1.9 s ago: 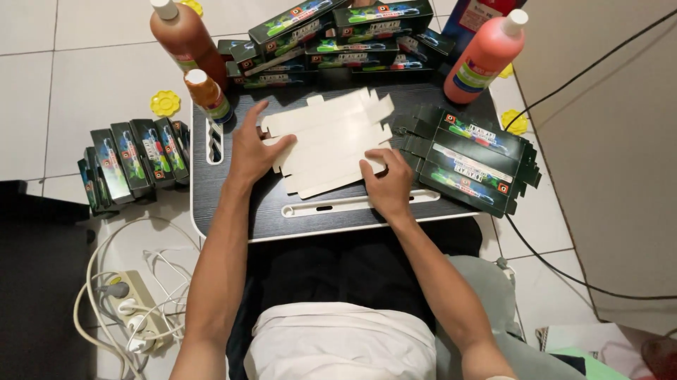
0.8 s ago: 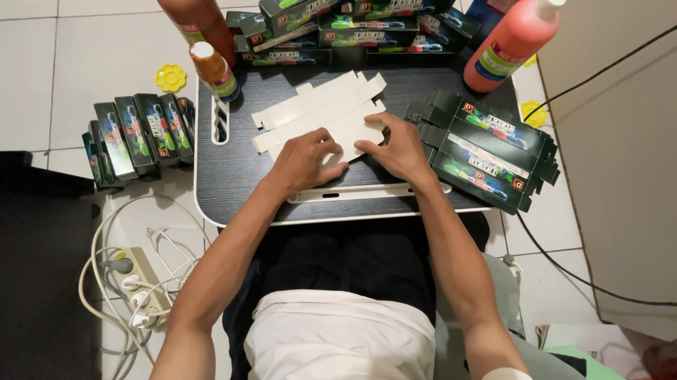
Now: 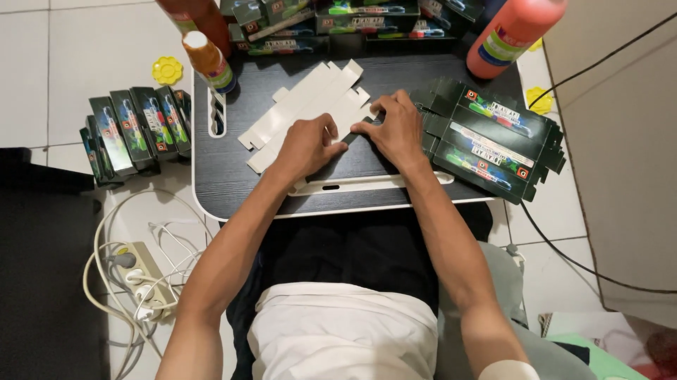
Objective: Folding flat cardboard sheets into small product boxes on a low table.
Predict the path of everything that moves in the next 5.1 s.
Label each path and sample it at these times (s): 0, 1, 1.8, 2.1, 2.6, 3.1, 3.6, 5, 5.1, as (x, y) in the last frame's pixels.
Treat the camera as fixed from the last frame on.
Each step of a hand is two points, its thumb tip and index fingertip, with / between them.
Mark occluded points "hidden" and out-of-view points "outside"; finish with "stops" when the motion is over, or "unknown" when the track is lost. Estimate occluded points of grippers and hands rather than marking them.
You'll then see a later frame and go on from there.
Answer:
left hand: (342, 150)/(332, 140) (361, 126)/(340, 127) (343, 156)/(321, 136) (333, 171)/(322, 138) (332, 177)/(323, 136) (367, 124)/(338, 110) (363, 126)/(338, 114) (336, 196)/(341, 146) (337, 193)/(341, 150)
right hand: (354, 129)/(372, 112) (362, 117)/(369, 115) (360, 116)/(376, 112) (361, 117)/(376, 112) (361, 111)/(377, 108) (363, 109)/(374, 107) (364, 111)/(375, 107) (365, 116)/(375, 112) (360, 119)/(375, 111)

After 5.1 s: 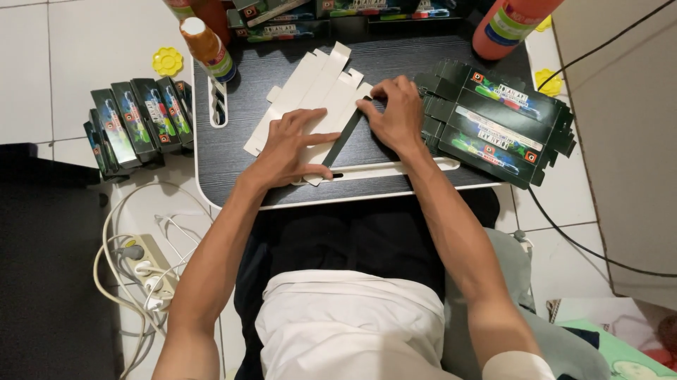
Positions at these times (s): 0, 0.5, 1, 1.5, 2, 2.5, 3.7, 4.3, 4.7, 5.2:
dark green printed cardboard box blank with white inside: (310, 114) (311, 115) (310, 112) (315, 111) (324, 113) (321, 114) (326, 115) stops
left hand: (337, 183)/(340, 138) (333, 187)/(340, 142) (343, 179)/(333, 138) (359, 134)/(347, 131) (341, 112)/(342, 104) (350, 120)/(335, 115) (357, 125)/(335, 111) (343, 168)/(340, 117) (339, 183)/(342, 119) (363, 109)/(336, 107)
right hand: (359, 106)/(375, 98) (354, 117)/(371, 94) (362, 102)/(372, 94) (362, 92)/(378, 87) (348, 99)/(359, 80) (352, 94)/(365, 82) (357, 88)/(366, 80) stops

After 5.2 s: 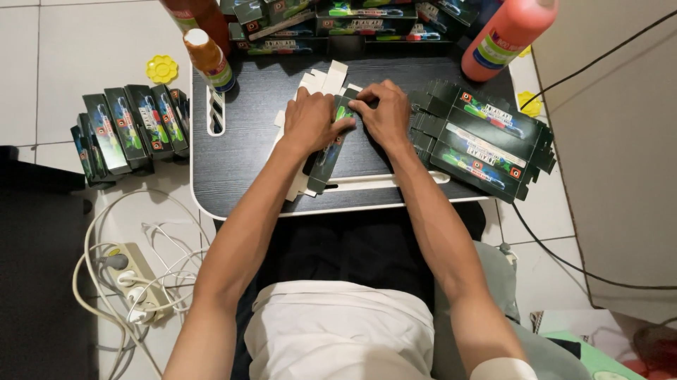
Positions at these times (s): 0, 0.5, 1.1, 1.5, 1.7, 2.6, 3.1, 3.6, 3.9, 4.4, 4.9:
left hand: (355, 124)/(329, 121) (353, 124)/(330, 116) (342, 169)/(333, 122) (340, 178)/(335, 127) (341, 174)/(336, 128) (342, 176)/(335, 129) (355, 123)/(331, 120) (355, 127)/(330, 117) (346, 148)/(334, 120) (334, 183)/(335, 131) (350, 140)/(330, 94)
right hand: (351, 105)/(359, 100) (350, 105)/(358, 98) (351, 104)/(360, 98) (341, 117)/(358, 98) (343, 124)/(358, 99) (356, 94)/(369, 92) (348, 106)/(366, 94) (349, 108)/(366, 96) stops

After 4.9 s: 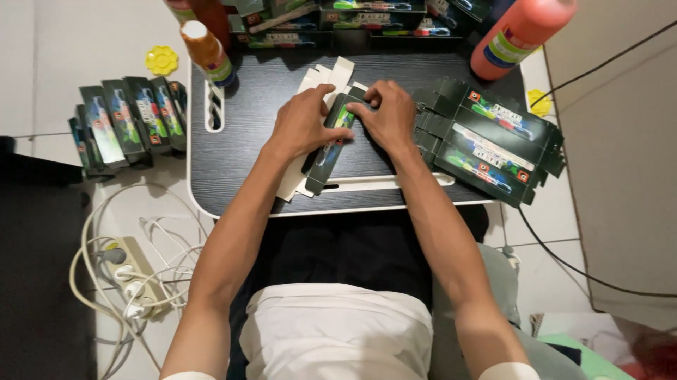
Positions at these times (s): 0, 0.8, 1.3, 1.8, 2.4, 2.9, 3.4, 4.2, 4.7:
left hand: (352, 139)/(332, 89) (347, 135)/(343, 88) (320, 117)/(320, 67) (310, 110)/(318, 78) (332, 128)/(323, 114) (343, 139)/(338, 113) (342, 150)/(337, 114) (346, 146)/(337, 113) (344, 152)/(337, 114)
right hand: (348, 109)/(368, 101) (354, 97)/(366, 96) (348, 94)/(356, 69) (338, 106)/(355, 80) (339, 114)/(352, 94) (345, 117)/(356, 92) (353, 95)/(366, 93) (345, 128)/(366, 127) (342, 147)/(363, 140)

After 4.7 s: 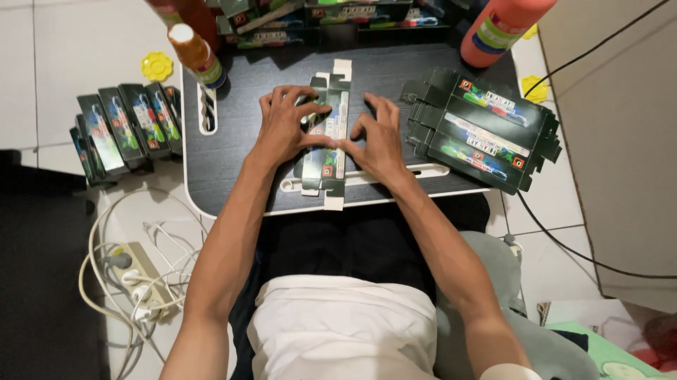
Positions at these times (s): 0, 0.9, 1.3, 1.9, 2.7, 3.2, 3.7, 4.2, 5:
left hand: (337, 149)/(329, 111) (335, 163)/(330, 112) (335, 164)/(331, 113) (333, 169)/(332, 113) (341, 152)/(331, 113) (333, 135)/(327, 115) (334, 136)/(328, 114) (336, 122)/(308, 86) (335, 130)/(307, 72)
right hand: (335, 144)/(356, 137) (337, 175)/(351, 140) (340, 154)/(359, 127) (344, 113)/(359, 105) (344, 111)/(363, 112) (338, 146)/(356, 150) (332, 188)/(353, 166) (332, 120)/(351, 88) (330, 113)/(347, 86)

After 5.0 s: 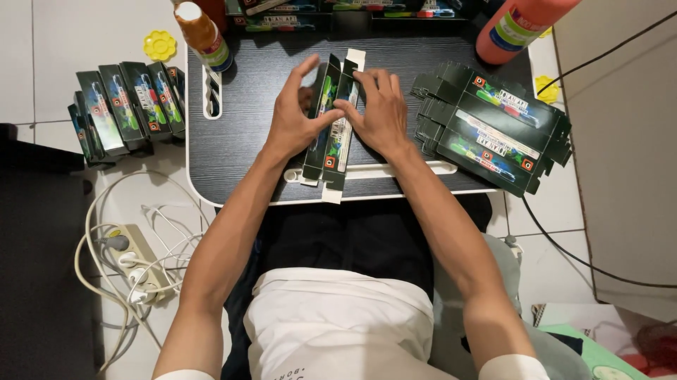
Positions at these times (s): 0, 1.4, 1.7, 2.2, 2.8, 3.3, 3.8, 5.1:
left hand: (342, 118)/(316, 57) (346, 131)/(346, 97) (344, 133)/(342, 99) (340, 122)/(345, 97) (344, 132)/(344, 96) (343, 136)/(345, 97) (344, 142)/(343, 101) (337, 112)/(317, 63)
right hand: (338, 102)/(356, 73) (349, 98)/(369, 60) (365, 79)/(386, 54) (347, 125)/(366, 110) (332, 179)/(348, 142) (341, 166)/(356, 130) (355, 126)/(373, 98) (359, 71)/(363, 76)

